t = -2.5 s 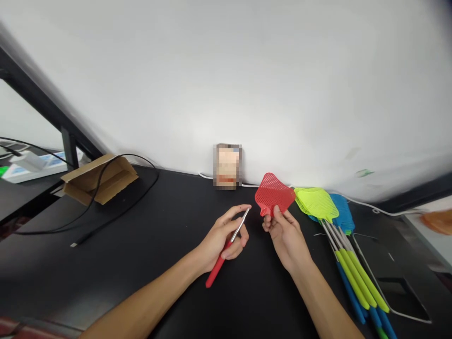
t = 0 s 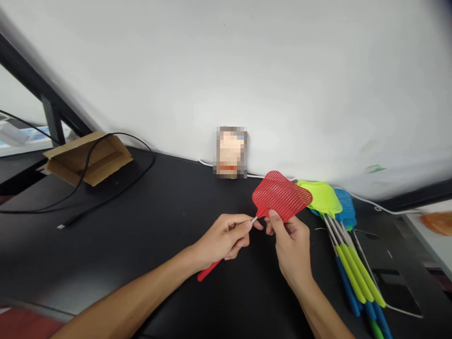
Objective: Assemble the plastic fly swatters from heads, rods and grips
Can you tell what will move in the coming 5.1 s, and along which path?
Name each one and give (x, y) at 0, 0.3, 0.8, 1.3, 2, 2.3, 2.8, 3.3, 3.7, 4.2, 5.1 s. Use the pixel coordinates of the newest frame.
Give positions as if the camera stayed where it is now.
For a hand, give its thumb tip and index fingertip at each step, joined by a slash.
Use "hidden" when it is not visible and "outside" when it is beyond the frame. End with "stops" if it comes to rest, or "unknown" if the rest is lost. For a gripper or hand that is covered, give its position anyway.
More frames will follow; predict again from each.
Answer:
red swatter head: (280, 197) (283, 195) (290, 203) (279, 201) (271, 188) (290, 188) (300, 199) (289, 201) (376, 198) (222, 208) (114, 159)
metal rod with red grip: (224, 253) (224, 251) (226, 267) (225, 263) (235, 261) (296, 273) (336, 245) (331, 247) (390, 275) (238, 295) (176, 240)
bunch of lime, blue and green fly swatters: (344, 248) (344, 248) (344, 248) (344, 248) (344, 248) (344, 248) (341, 241) (333, 235) (372, 260) (226, 276) (144, 207)
left hand: (255, 221)/(261, 233) (254, 221)/(254, 236) (258, 231)/(257, 248) (255, 227)/(257, 243) (253, 227)/(261, 235) (265, 250)/(279, 244) (260, 237)/(274, 252) (271, 266)/(281, 276) (273, 270)/(281, 281) (216, 297)/(217, 251) (145, 200)/(154, 195)
right hand: (272, 211)/(270, 228) (285, 211)/(264, 224) (277, 210)/(271, 214) (267, 217)/(266, 227) (254, 235)/(247, 235) (274, 269)/(269, 267) (335, 249)/(345, 257) (327, 246)/(340, 252) (349, 261)/(356, 263) (216, 309)/(216, 277) (138, 220)/(143, 212)

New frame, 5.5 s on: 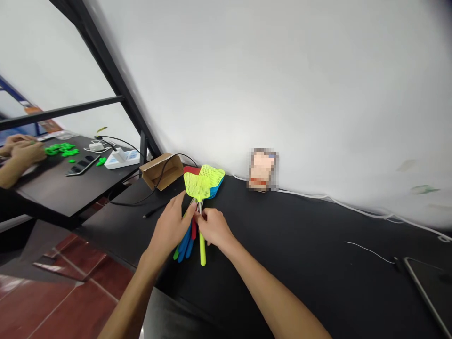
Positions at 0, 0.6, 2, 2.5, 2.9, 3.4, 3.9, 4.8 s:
lime swatter head: (197, 186) (246, 199) (255, 187) (242, 181) (246, 183) (249, 182) (236, 181) (269, 176)
telescopic metal rod: (200, 210) hidden (275, 225) (271, 220) (271, 219) (269, 218) (263, 214) (256, 227)
lime handle grip: (203, 250) hidden (290, 246) (287, 236) (285, 236) (286, 240) (279, 233) (295, 231)
left hand: (195, 206)/(192, 199) (270, 222)/(276, 221) (283, 226)/(284, 231) (277, 219)/(280, 225) (276, 214)/(277, 221) (277, 216)/(274, 221) (266, 205)/(265, 212) (265, 204)/(268, 202)
right hand: (197, 213)/(200, 225) (273, 236)/(268, 239) (289, 242)/(284, 258) (286, 239)/(275, 248) (284, 236)/(275, 245) (285, 236)/(281, 254) (278, 239)/(269, 239) (291, 232)/(288, 229)

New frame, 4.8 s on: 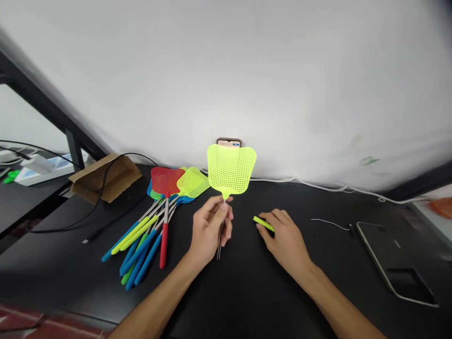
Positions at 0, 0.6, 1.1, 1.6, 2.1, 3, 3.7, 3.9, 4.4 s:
lime swatter head: (231, 169) (261, 183) (274, 196) (312, 225) (293, 209) (285, 204) (267, 207) stops
telescopic metal rod: (221, 231) (236, 236) (252, 241) (269, 247) (263, 240) (239, 241) (234, 235) (230, 238) (224, 240)
left hand: (229, 203)/(233, 199) (250, 206)/(254, 215) (260, 217)/(262, 232) (279, 241)/(283, 262) (275, 234)/(279, 253) (248, 212)/(246, 225) (240, 206)/(236, 215) (238, 210)/(232, 218) (236, 213)/(228, 221)
right hand: (262, 223)/(260, 219) (267, 219)/(263, 212) (278, 214)/(270, 211) (277, 216)/(271, 209) (288, 216)/(273, 215) (287, 208)/(290, 196) (284, 211)/(285, 200) (279, 215)/(277, 205) (272, 220)/(269, 211)

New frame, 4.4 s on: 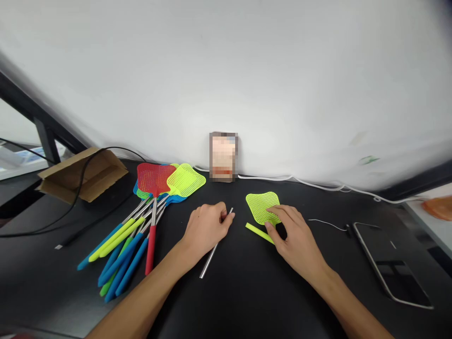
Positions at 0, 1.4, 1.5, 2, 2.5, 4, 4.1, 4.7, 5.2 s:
lime swatter head: (263, 207) (251, 209) stops
telescopic metal rod: (217, 243) (236, 241) (235, 242) (234, 244) (232, 243) (228, 224) (229, 217) (213, 193) (212, 190)
left hand: (231, 214)/(222, 222) (237, 227)/(225, 235) (236, 228)/(226, 236) (236, 229)/(226, 236) (236, 229)/(226, 236) (230, 218)/(226, 226) (231, 212)/(227, 221) (213, 186)/(217, 192) (215, 184)/(216, 193)
right hand: (269, 222)/(266, 212) (255, 231)/(255, 229) (256, 231)/(255, 230) (254, 233)/(255, 230) (252, 235)/(257, 234) (256, 234)/(255, 233) (256, 233)/(255, 233) (254, 236)/(252, 232) (259, 231)/(258, 231)

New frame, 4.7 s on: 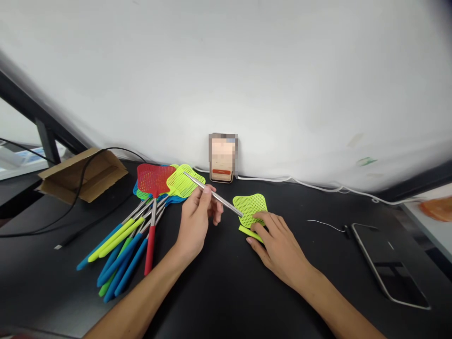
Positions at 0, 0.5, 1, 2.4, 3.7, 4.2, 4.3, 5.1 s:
telescopic metal rod: (213, 194) (211, 191) (211, 193) (225, 204) (236, 215) (239, 213) (240, 215) (278, 230)
lime handle grip: (252, 234) (261, 234) (272, 225) (273, 235) (270, 239) (251, 263) (225, 263) (201, 281)
left hand: (212, 187)/(217, 192) (214, 185)/(216, 194) (225, 194)/(226, 193) (245, 213)/(242, 213) (238, 208)/(240, 216) (244, 212)/(245, 226) (243, 213)/(244, 233) (260, 236)/(249, 260)
right hand: (252, 236)/(251, 233) (258, 232)/(256, 231) (268, 226)/(265, 218) (266, 235)/(263, 229) (261, 237)/(261, 235) (252, 237)/(248, 245) (261, 231)/(253, 233) (309, 203)/(303, 212)

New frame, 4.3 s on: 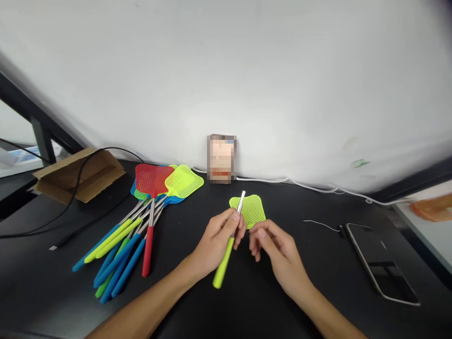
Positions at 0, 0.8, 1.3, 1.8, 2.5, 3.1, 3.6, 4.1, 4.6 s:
telescopic metal rod: (238, 215) (275, 230) (288, 224) (265, 233) (262, 236) (308, 226) (281, 228) (258, 244) (244, 217)
lime handle grip: (223, 263) (200, 280) (192, 271) (197, 274) (205, 279) (194, 274) (191, 271) (199, 284) (208, 278)
left hand: (242, 214)/(242, 233) (258, 236)/(247, 259) (256, 242)/(241, 262) (258, 241)/(247, 259) (258, 238)/(250, 258) (256, 246)/(239, 265) (255, 244)/(238, 262) (261, 244)/(255, 267) (246, 216)/(251, 231)
right hand: (259, 230)/(251, 233) (306, 204)/(300, 212) (336, 193)/(331, 204) (290, 215)/(281, 224) (278, 219)/(270, 229) (362, 193)/(369, 203) (322, 205)/(312, 216) (267, 235)/(257, 241) (261, 211)/(266, 201)

